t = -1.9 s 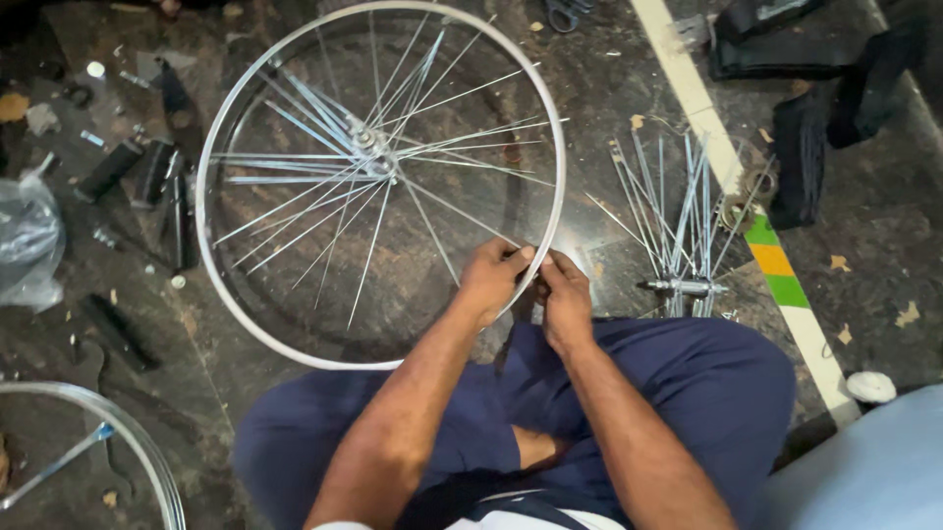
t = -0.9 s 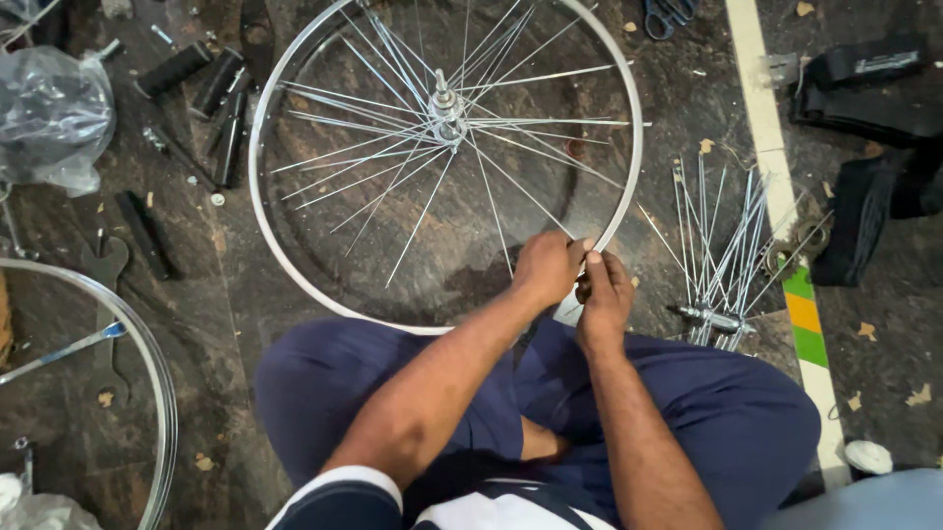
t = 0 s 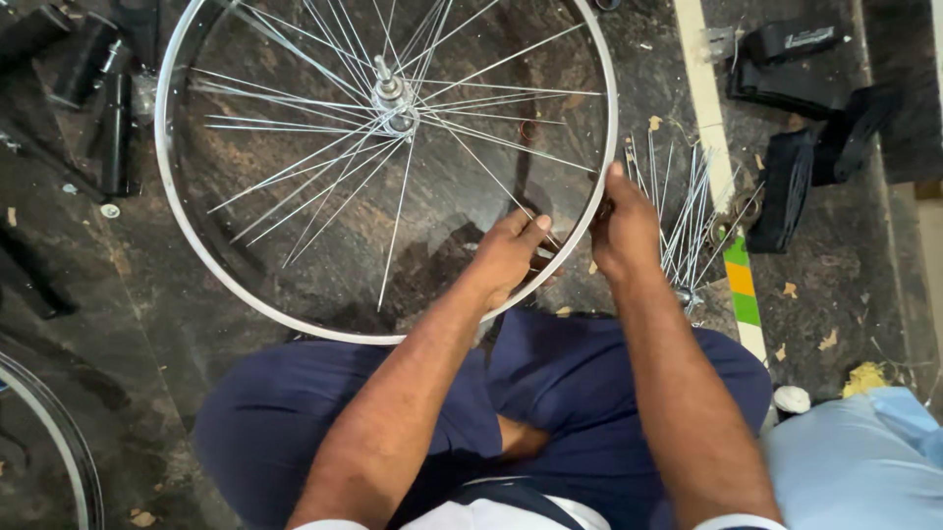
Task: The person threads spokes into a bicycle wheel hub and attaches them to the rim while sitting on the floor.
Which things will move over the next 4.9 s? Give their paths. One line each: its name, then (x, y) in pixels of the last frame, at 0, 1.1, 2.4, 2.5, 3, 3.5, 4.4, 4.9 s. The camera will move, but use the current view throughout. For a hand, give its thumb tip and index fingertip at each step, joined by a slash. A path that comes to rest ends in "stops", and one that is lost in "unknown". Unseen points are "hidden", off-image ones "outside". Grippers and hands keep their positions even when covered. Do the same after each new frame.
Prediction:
silver bicycle wheel with hub and spokes: (387, 125) (375, 120) (375, 119) (373, 113) (408, 131) (415, 139) (413, 129) (418, 127)
left hand: (546, 218)/(552, 228) (561, 213)/(558, 216) (560, 215)/(556, 215) (561, 216)/(559, 215) (565, 228)/(550, 235) (554, 250)/(552, 236) (557, 242)/(552, 237) (558, 239)/(554, 236)
right hand: (617, 172)/(603, 176) (592, 247)/(592, 237) (576, 244)/(594, 233) (574, 245)/(584, 232) (562, 242)/(564, 229) (555, 251)/(559, 238) (570, 245)/(573, 233) (572, 240)/(571, 226)

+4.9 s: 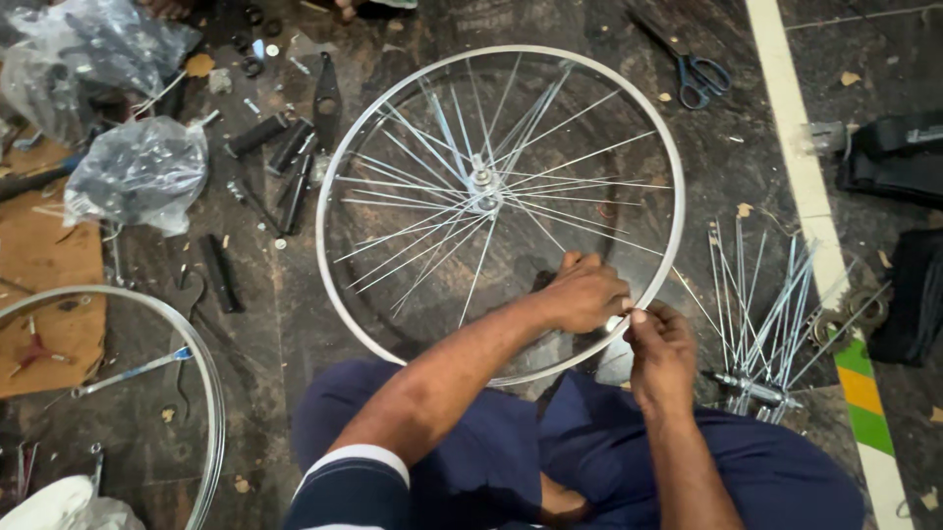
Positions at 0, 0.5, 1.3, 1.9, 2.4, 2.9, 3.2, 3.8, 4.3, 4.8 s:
left hand: (623, 312)/(621, 308) (621, 309)/(619, 304) (546, 226)/(549, 211) (463, 231)/(458, 231) (486, 243)/(480, 211) (469, 243)/(461, 230) (529, 274)/(505, 246) (568, 255)/(553, 210) (549, 303)/(550, 290) (474, 203)/(484, 208)
right hand: (636, 313)/(640, 300) (634, 312)/(638, 298) (613, 312)/(609, 319) (613, 313)/(608, 321) (611, 314)/(607, 317) (613, 312)/(609, 312) (604, 313)/(606, 320) (601, 317)/(605, 324) (631, 307)/(631, 308) (630, 309)/(630, 307)

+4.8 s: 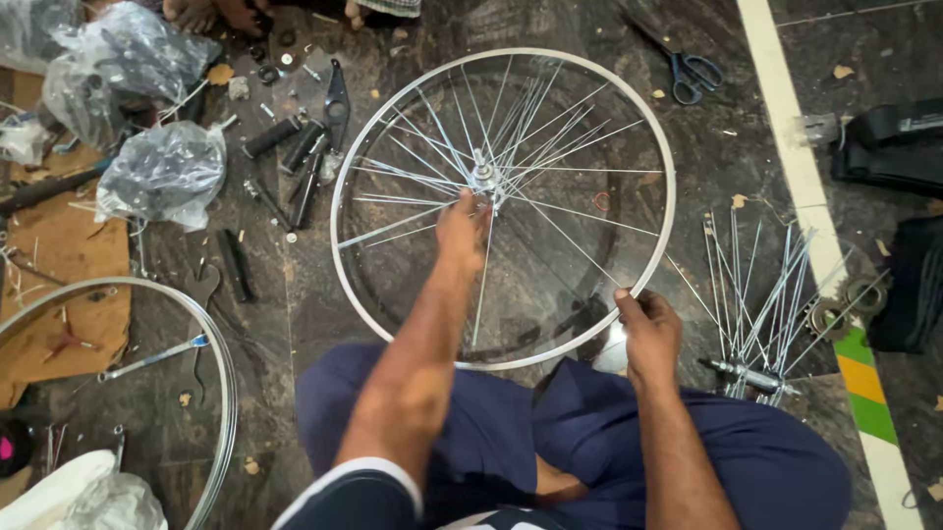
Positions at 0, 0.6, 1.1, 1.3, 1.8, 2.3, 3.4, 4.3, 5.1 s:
silver bicycle wheel with hub and spokes: (501, 203) (499, 196) (494, 195) (492, 199) (484, 198) (477, 187) (468, 179) (461, 178) (467, 185)
left hand: (473, 193)/(483, 198) (410, 200)/(409, 193) (555, 292)/(544, 296) (537, 270)/(523, 268) (540, 277)/(546, 288) (578, 286)/(583, 297) (593, 274)/(598, 285) (589, 270)/(595, 284) (568, 273)/(565, 255)
right hand: (621, 294)/(622, 293) (617, 293)/(619, 294) (612, 291)/(613, 288) (611, 293)/(611, 289) (613, 291)/(615, 283) (641, 307)/(647, 290) (630, 303)/(629, 302) (599, 300)/(604, 291) (598, 301)/(602, 288)

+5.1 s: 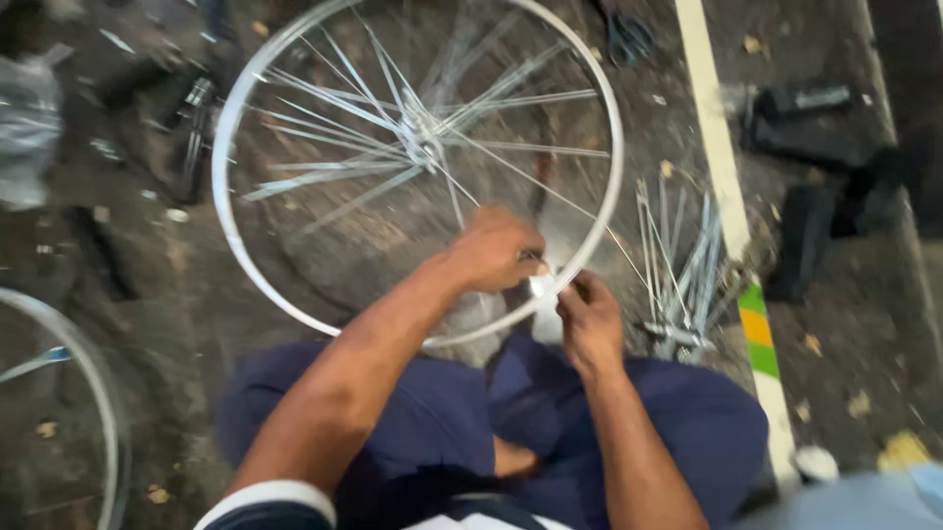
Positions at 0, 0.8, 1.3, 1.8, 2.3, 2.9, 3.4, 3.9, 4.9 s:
silver bicycle wheel with hub and spokes: (420, 159) (445, 170) (440, 167) (438, 166) (436, 166) (461, 158) (478, 156) (477, 155) (441, 169)
left hand: (543, 265)/(536, 244) (564, 279)/(568, 269) (568, 271)/(563, 268) (569, 267)/(560, 263) (567, 264)/(563, 263) outside (303, 24)/(287, 15) (300, 30)/outside (527, 286)/(529, 293)
right hand: (561, 287)/(563, 273) (576, 282)/(573, 265) (572, 280)/(571, 265) (582, 278)/(576, 258) (581, 277)/(570, 269) (574, 277)/(582, 260) (578, 307)/(593, 291) (597, 277)/(587, 270) (581, 267)/(581, 252)

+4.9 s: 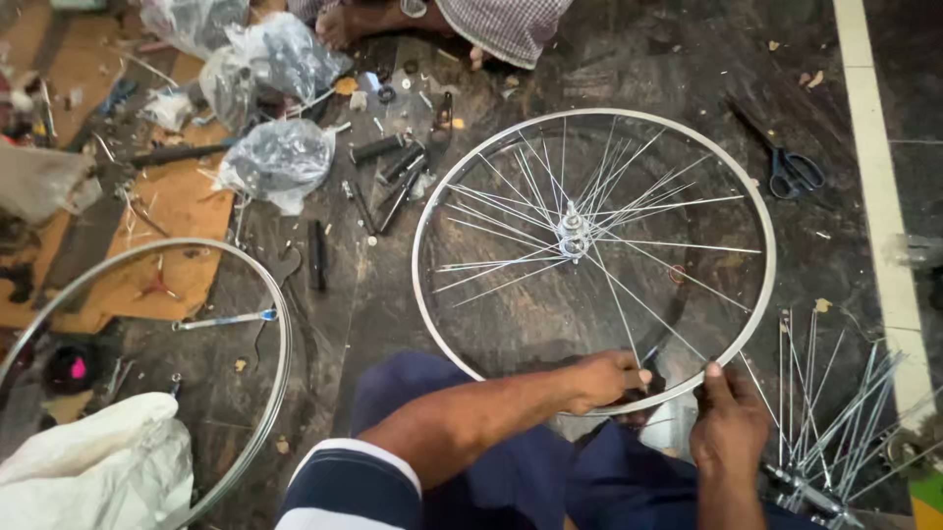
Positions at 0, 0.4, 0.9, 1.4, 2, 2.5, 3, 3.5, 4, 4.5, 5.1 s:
silver bicycle wheel with hub and spokes: (589, 252) (582, 245) (596, 267) (603, 266) (566, 255) (562, 247) (582, 248) (582, 285) (571, 272) (568, 262) (565, 262)
left hand: (649, 378)/(649, 387) (660, 360)/(658, 358) (687, 390)/(681, 376) (695, 382)/(691, 362) (679, 383)/(677, 376) (676, 372)/(668, 369) (671, 377)/(669, 370) (655, 416)/(656, 403) (664, 405)/(671, 393) (665, 392)/(676, 382) (667, 397)/(673, 389)
right hand: (712, 373)/(714, 360) (728, 412)/(723, 398) (703, 389)/(700, 394) (685, 368)/(688, 362) (683, 421)/(698, 419) (680, 405)/(697, 403) (676, 404)/(688, 395) (654, 367)/(663, 365) (668, 395)/(676, 397) (675, 400)/(684, 398) (669, 408)/(679, 398)

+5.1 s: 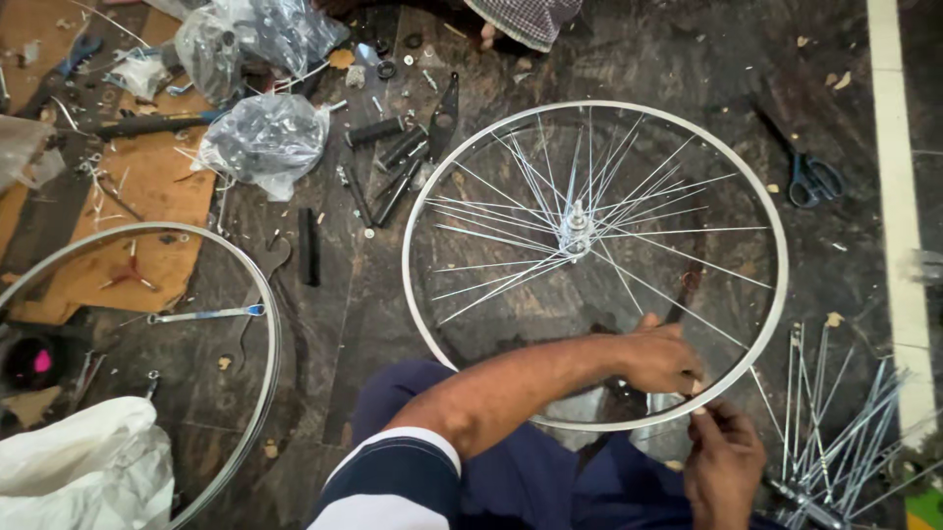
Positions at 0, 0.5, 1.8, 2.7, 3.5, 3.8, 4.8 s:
left hand: (697, 400)/(702, 391) (686, 399)/(692, 390) (692, 385)/(689, 379) (687, 378)/(679, 374) (542, 255)/(539, 251) (571, 238)/(567, 250) (536, 219)/(528, 222)
right hand: (696, 409)/(706, 400) (701, 411)/(708, 399) (664, 410)/(661, 402) (661, 398)/(658, 406) (670, 387)/(655, 400) (679, 385)/(660, 398) (688, 386)/(668, 397)

